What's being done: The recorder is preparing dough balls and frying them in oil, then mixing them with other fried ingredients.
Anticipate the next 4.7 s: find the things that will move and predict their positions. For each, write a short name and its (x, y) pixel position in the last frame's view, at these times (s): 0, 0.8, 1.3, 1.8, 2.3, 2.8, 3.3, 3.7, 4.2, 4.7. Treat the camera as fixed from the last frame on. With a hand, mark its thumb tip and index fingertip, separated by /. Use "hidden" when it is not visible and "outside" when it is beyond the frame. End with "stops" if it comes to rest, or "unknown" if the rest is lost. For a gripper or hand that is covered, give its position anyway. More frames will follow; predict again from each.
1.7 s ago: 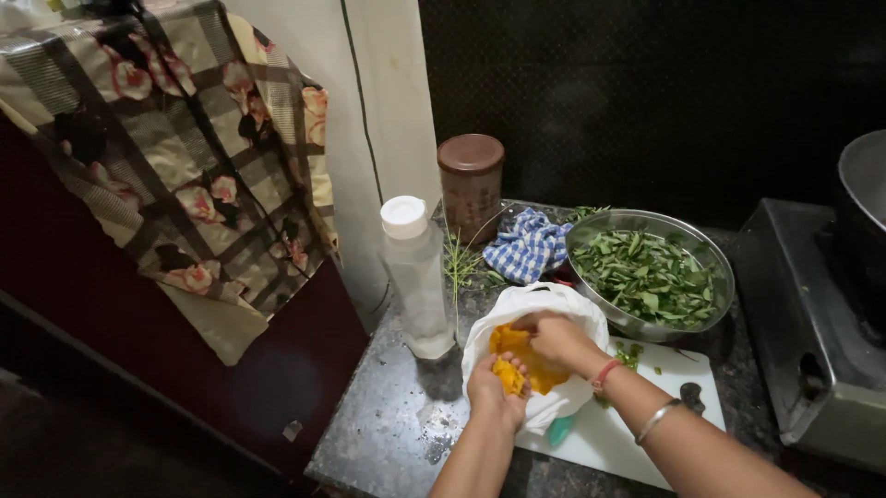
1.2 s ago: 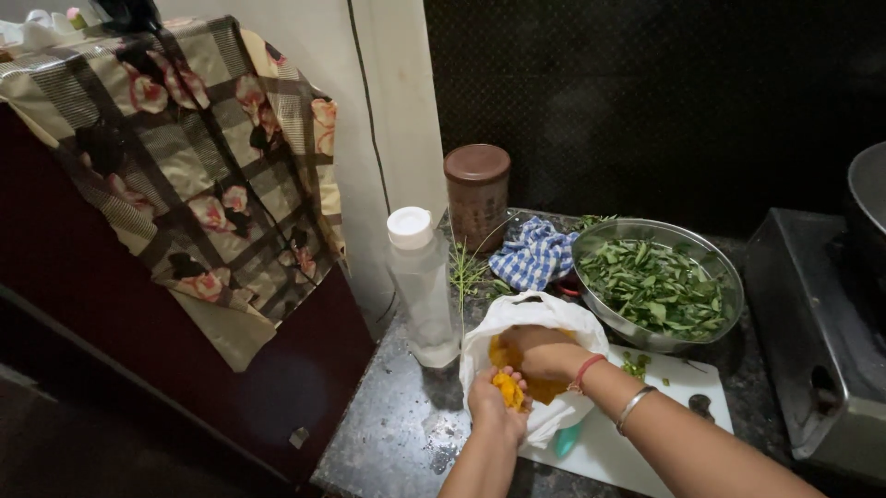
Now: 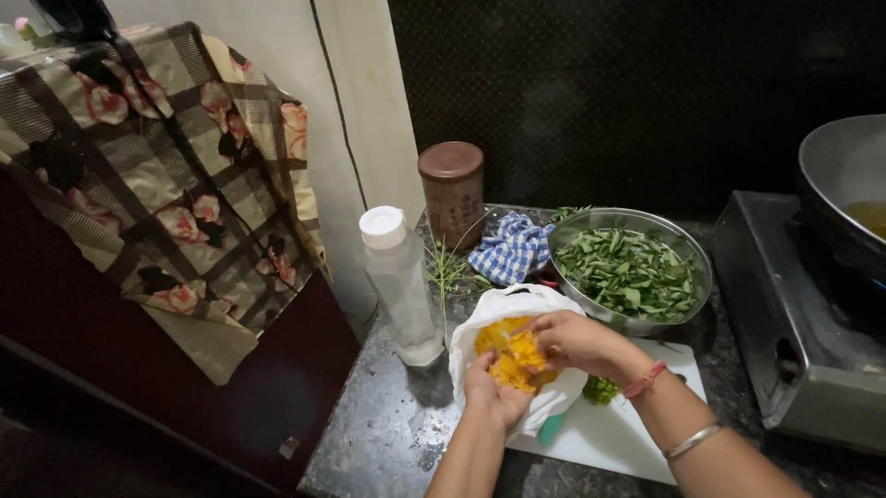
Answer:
handful of yellow-orange corn flakes: (512, 369) (517, 376) (507, 374) (495, 367) (498, 373) (506, 372) (517, 362) (561, 351) (731, 321) outside
left hand: (493, 352)/(518, 336) (502, 357)/(518, 349) (494, 351)/(506, 345) (479, 346)/(495, 332) (476, 351)/(495, 335) (486, 355)/(506, 339) (495, 345)/(517, 333) (537, 322)/(547, 313) (707, 281)/(731, 282) outside
right hand: (540, 349)/(521, 339) (544, 344)/(530, 334) (528, 389)/(528, 365) (531, 380)/(527, 360) (510, 354)/(509, 346) (524, 352)/(514, 339) (547, 334)/(530, 331) (582, 320)/(551, 309) (760, 288)/(711, 258) outside

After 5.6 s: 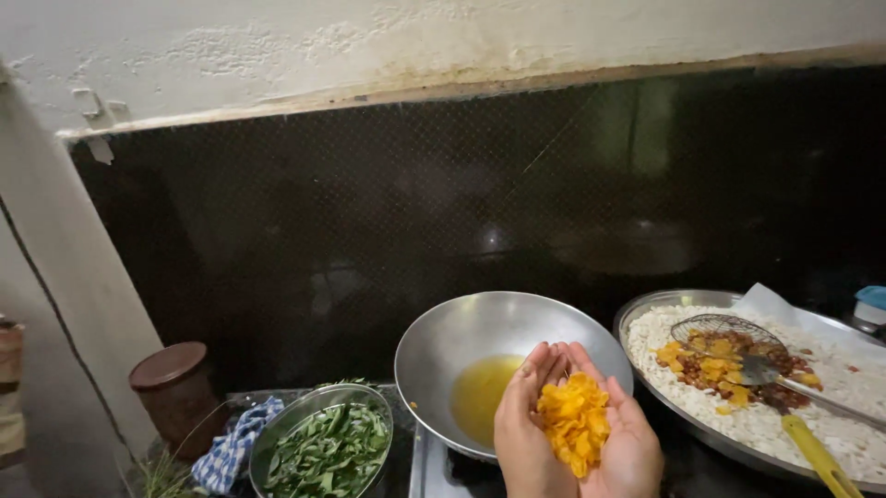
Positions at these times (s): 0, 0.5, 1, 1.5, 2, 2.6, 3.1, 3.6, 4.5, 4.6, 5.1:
left hand: (533, 383)/(547, 346) (478, 381)/(528, 353) (575, 418)/(560, 371) (665, 463)/(648, 418) (669, 458)/(649, 413) (667, 464)/(653, 418) (662, 452)/(652, 418) (679, 467)/(674, 422) (719, 479)/(697, 432) (728, 484)/(701, 442) (702, 478)/(691, 446)
right hand: (620, 374)/(567, 346) (594, 376)/(542, 347) (597, 399)/(552, 377) (674, 459)/(620, 426) (664, 440)/(610, 416) (670, 444)/(615, 409) (683, 437)/(627, 405) (702, 441)/(642, 425) (693, 407)/(639, 393) (671, 396)/(634, 393) (666, 408)/(604, 401)

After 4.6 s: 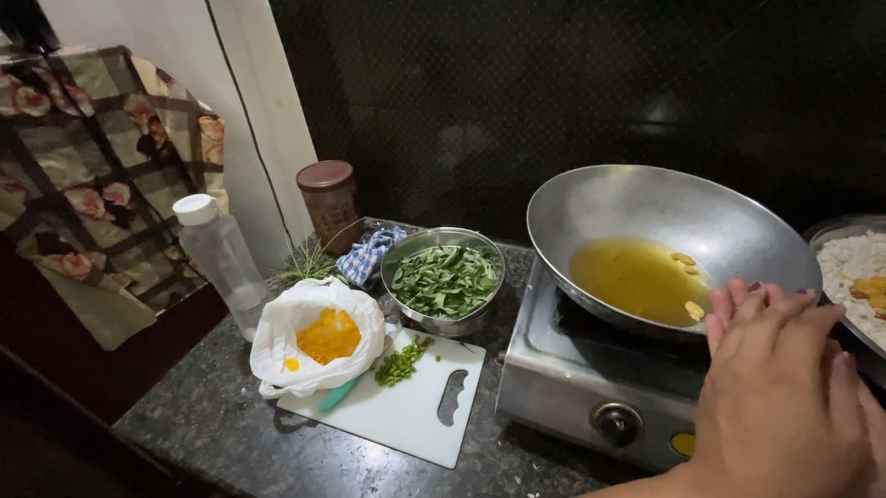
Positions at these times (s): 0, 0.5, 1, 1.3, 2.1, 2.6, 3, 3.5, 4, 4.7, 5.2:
handful of yellow-orange corn flakes: hidden hidden hidden (677, 489) (661, 471) hidden hidden hidden hidden hidden (735, 160)
left hand: (841, 373)/(825, 330) (814, 325)/(814, 312) (699, 422)/(718, 408) (660, 441)/(673, 429) (644, 424)/(659, 418) (642, 415)/(655, 417) (686, 323)/(684, 330) (763, 176)/(764, 171) (778, 181)/(739, 187) (728, 133)/(707, 151) (766, 137)/(735, 158)
right hand: (804, 301)/(755, 282) (792, 305)/(713, 282) (700, 427)/(657, 389) (676, 455)/(639, 422) (674, 448)/(645, 425) (647, 412)/(629, 402) (690, 349)/(646, 342) (748, 208)/(700, 189) (768, 218)/(719, 218) (730, 176)/(707, 167) (761, 152)/(730, 149)

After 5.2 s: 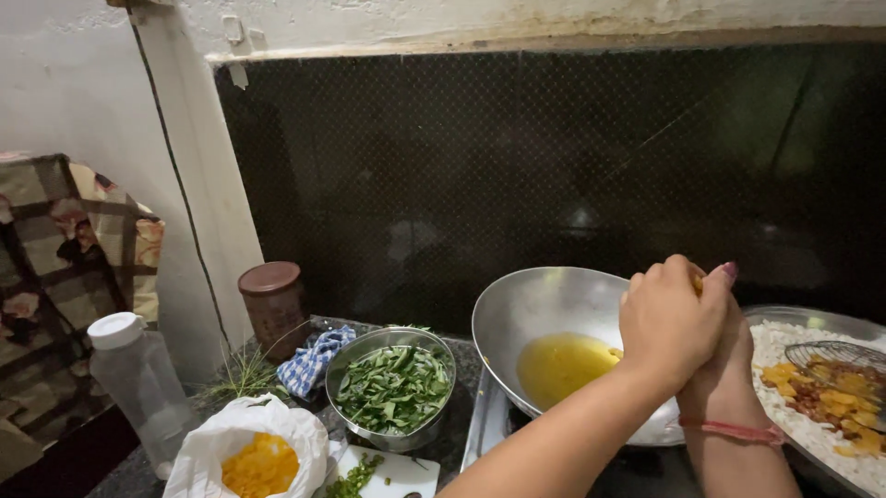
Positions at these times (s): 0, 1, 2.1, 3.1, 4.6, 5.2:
handful of yellow-orange corn flakes: (696, 285) (734, 323) (721, 354) (719, 358) (713, 361) (709, 361)
left hand: (728, 269)/(696, 285) (506, 290)/(523, 291) (514, 314)/(526, 315) (518, 309)/(531, 308) stops
right hand: (718, 274)/(687, 270) (746, 282)/(739, 287) (736, 309)/(727, 312) (733, 313)/(724, 317) (726, 316)/(717, 321) (721, 316)/(714, 321)

